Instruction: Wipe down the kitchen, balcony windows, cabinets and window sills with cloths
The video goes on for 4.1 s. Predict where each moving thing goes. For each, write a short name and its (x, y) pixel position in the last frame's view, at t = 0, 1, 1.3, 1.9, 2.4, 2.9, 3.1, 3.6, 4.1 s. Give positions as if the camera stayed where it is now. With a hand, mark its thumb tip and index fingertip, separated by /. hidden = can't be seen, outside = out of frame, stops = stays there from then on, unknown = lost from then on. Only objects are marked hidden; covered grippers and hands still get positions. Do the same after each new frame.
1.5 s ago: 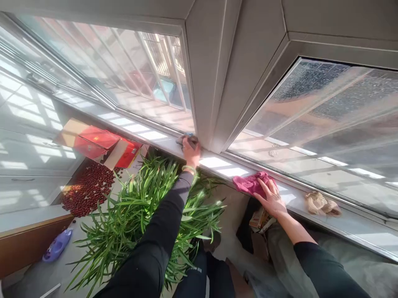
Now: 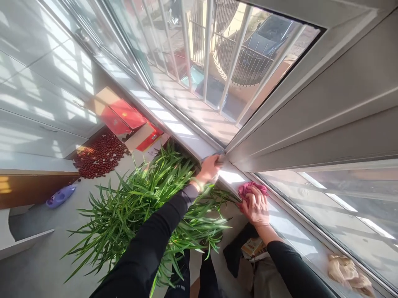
grey-white cloth: (216, 159) (228, 156) (231, 158) (237, 162) (194, 136) (231, 171) (216, 161) (243, 173) (242, 173)
pink cloth: (251, 191) (250, 188) (251, 189) (253, 190) (251, 188) (256, 189) (283, 217) (294, 225) (293, 225)
left hand: (217, 163)/(222, 159) (230, 156)/(232, 152) unknown
right hand: (245, 197)/(245, 197) (244, 197)/(244, 195) (244, 197)/(244, 196) (245, 198)/(245, 196) (245, 197)/(244, 195) (250, 200)/(248, 198) (272, 219)/(272, 217) (280, 226)/(283, 224) (280, 226)/(282, 223)

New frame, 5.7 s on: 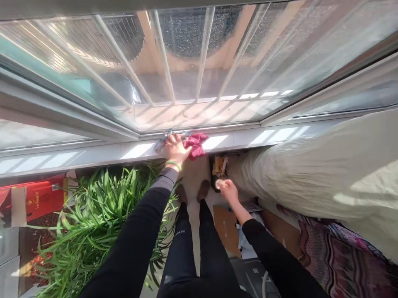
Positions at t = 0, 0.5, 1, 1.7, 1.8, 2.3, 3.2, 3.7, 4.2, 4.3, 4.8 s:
grey-white cloth: (168, 141) (170, 141) (172, 147) (169, 145) (149, 145) (203, 140) (159, 142) (172, 140) (149, 142) (148, 142) (203, 137)
pink cloth: (196, 144) (196, 144) (196, 140) (215, 142) (190, 142) (238, 140) (239, 140) (241, 138) (241, 139) (240, 139) (244, 136)
left hand: (190, 147)/(177, 136) (190, 147)/(176, 136) (174, 151)/(172, 140) (170, 153)/(167, 142) (157, 152)/(149, 143) (207, 148)/(205, 136) (158, 148)/(156, 140) (178, 143)/(172, 136) (157, 147)/(152, 139) (155, 147)/(150, 139) (203, 142)/(206, 133)
right hand: (223, 180)/(222, 183) (227, 172)/(226, 167) (189, 149)/(184, 143) (203, 148)/(202, 140) (184, 151)/(180, 144) (235, 141)/(230, 135) (232, 139)/(231, 135) (232, 136)/(235, 134) (232, 137)/(234, 134) (232, 136)/(234, 134) (239, 134)/(237, 132)

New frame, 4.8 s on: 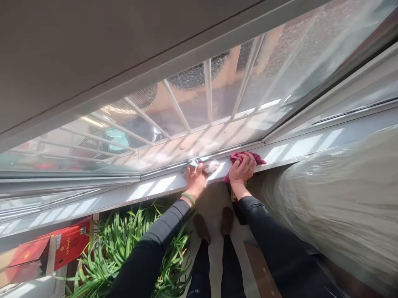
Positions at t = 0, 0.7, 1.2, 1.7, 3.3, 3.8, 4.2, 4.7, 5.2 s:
grey-white cloth: (202, 166) (260, 145) (262, 147) (258, 149) (227, 201) (224, 209) (220, 217) (194, 211) (168, 181)
pink cloth: (246, 160) (270, 156) (267, 155) (265, 156) (243, 206) (238, 208) (232, 210) (224, 213) (193, 177)
left hand: (202, 172)/(204, 161) (255, 155)/(262, 145) (255, 153)/(264, 148) (252, 153)/(259, 151) (230, 191)/(236, 194) unknown
right hand: (239, 159)/(238, 155) (266, 157)/(268, 148) (264, 153)/(264, 147) (264, 153)/(263, 148) (255, 196)/(253, 196) unknown

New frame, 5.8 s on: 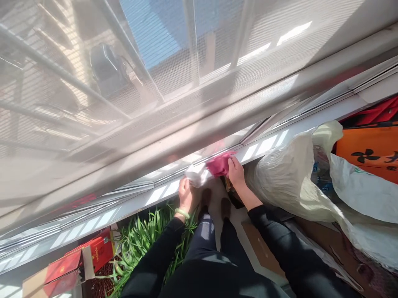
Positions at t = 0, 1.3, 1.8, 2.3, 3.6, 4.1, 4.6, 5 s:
grey-white cloth: (198, 175) (238, 149) (241, 147) (242, 148) (271, 135) (297, 124) (310, 113) (291, 126)
pink cloth: (220, 164) (260, 145) (260, 145) (260, 145) (293, 130) (321, 119) (341, 107) (323, 113)
large white woven sack of bottles: (314, 182) (314, 182) (331, 182) (357, 181) (351, 174) (343, 158) stops
left hand: (188, 179)/(191, 177) (250, 159)/(253, 153) (254, 158)/(256, 153) (252, 160)/(256, 151) (278, 147)/(286, 138) (305, 133)/(311, 126) (322, 121)/(329, 115) (296, 136)/(301, 129)

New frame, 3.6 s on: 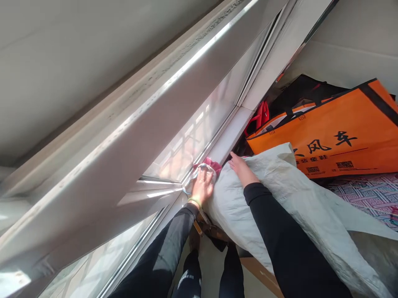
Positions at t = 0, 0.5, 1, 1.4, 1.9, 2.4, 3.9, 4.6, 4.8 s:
grey-white cloth: (200, 175) (216, 153) (221, 139) (211, 158) (204, 166) (206, 162) (206, 165) stops
pink cloth: (213, 166) (229, 143) (236, 128) (228, 138) (232, 130) (234, 124) (244, 136) (229, 138) (241, 120)
large white woven sack of bottles: (274, 207) (259, 188) stops
left hand: (212, 184)/(213, 172) (227, 159)/(227, 150) (232, 142)/(234, 134) (220, 166)/(221, 157) (214, 175)/(216, 165) (214, 173)/(218, 161) (213, 173)/(217, 163) stops
right hand: (231, 152)/(230, 152) (235, 149)/(233, 145) (228, 139)/(230, 134) (224, 140)/(229, 133) (224, 132)/(229, 126) (227, 130)/(231, 122) (238, 129)/(241, 128) (221, 150)/(216, 142) (230, 128)/(231, 121)

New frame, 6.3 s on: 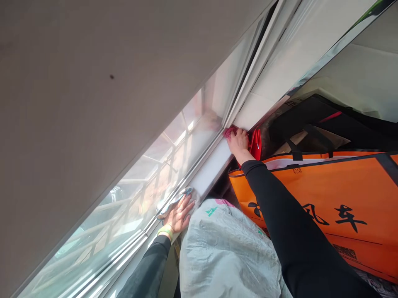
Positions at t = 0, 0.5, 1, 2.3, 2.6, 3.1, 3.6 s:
pink cloth: (233, 133) (234, 133) (243, 139) (220, 147) (222, 152) (223, 164) (242, 141)
right hand: (228, 137)/(232, 132) (228, 137)/(233, 134) (232, 141)/(244, 136) (213, 155)/(215, 145) (215, 155)/(219, 146) (217, 167)/(223, 158) (238, 141)/(236, 136)

